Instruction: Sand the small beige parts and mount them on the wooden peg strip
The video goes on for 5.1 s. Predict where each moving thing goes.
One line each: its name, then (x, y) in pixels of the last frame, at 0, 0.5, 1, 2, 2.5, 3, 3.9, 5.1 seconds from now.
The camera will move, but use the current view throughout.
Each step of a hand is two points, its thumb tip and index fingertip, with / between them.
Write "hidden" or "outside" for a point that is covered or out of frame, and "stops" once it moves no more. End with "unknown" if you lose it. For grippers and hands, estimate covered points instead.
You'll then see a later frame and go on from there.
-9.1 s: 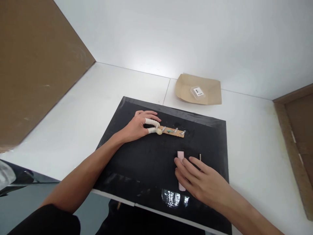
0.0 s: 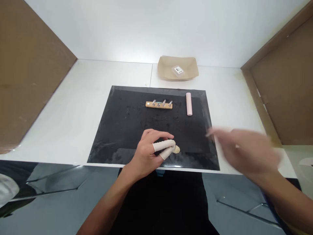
thin metal sanding bit: (208, 135) (192, 147) (179, 157) (181, 148) (182, 145) (182, 143) (181, 141) (168, 182)
small nail tip on metal peg: (174, 147) (171, 144) (172, 143) (169, 141) (170, 142) (170, 141) (169, 140) (171, 143)
left hand: (171, 145)/(175, 145) (169, 144)/(173, 144) (170, 143)/(173, 142) (169, 141)/(172, 140) (169, 141)/(172, 139) (169, 141)/(172, 140) (168, 140)/(171, 139) (170, 142)/(173, 142)

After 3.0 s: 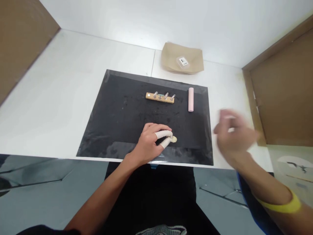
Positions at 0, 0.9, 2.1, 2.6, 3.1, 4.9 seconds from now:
thin metal sanding bit: (183, 140) (183, 137) (170, 179) (178, 158) hidden (183, 144)
right hand: (184, 160)/(190, 149) (180, 161)/(184, 151) (182, 166)/(179, 163) (186, 166)/(177, 164) (178, 177)/(175, 171) (186, 160)/(181, 155)

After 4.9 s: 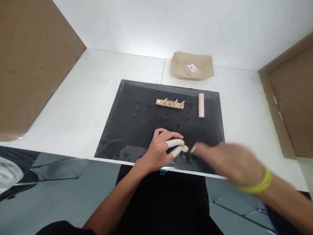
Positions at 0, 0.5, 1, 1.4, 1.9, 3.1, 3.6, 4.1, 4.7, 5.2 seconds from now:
thin metal sanding bit: (193, 149) (194, 144) (183, 165) (195, 141) (194, 155) hidden hidden (153, 200) (197, 162) (196, 160)
small nail tip on metal peg: (183, 146) (183, 145) (182, 146) (164, 114) (159, 98) stops
left hand: (179, 145)/(183, 145) (180, 145)/(184, 146) (180, 145)/(183, 145) (161, 118)/(163, 117) (159, 100)/(159, 99) (159, 100)/(159, 99) (163, 109)/(158, 89) (161, 103)/(155, 85) (164, 105)/(164, 101) (163, 104)/(166, 103)
right hand: (196, 166)/(191, 161) (199, 167)/(191, 159) (194, 176)/(187, 170) (200, 143)/(198, 137) (199, 156)/(195, 150) unknown

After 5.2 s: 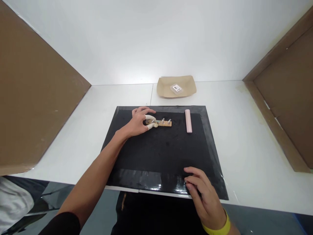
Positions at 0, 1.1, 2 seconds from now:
small nail tip on metal peg: (154, 121) (161, 144) (160, 147)
left hand: (153, 124)/(156, 122) (161, 144)/(159, 144) (158, 148)/(161, 148)

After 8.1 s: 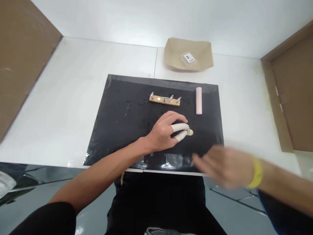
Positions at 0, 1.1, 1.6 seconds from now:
thin metal sanding bit: (192, 164) (197, 139) (186, 179)
right hand: (214, 153)/(202, 149) (207, 155)/(197, 149) (207, 163)/(198, 154)

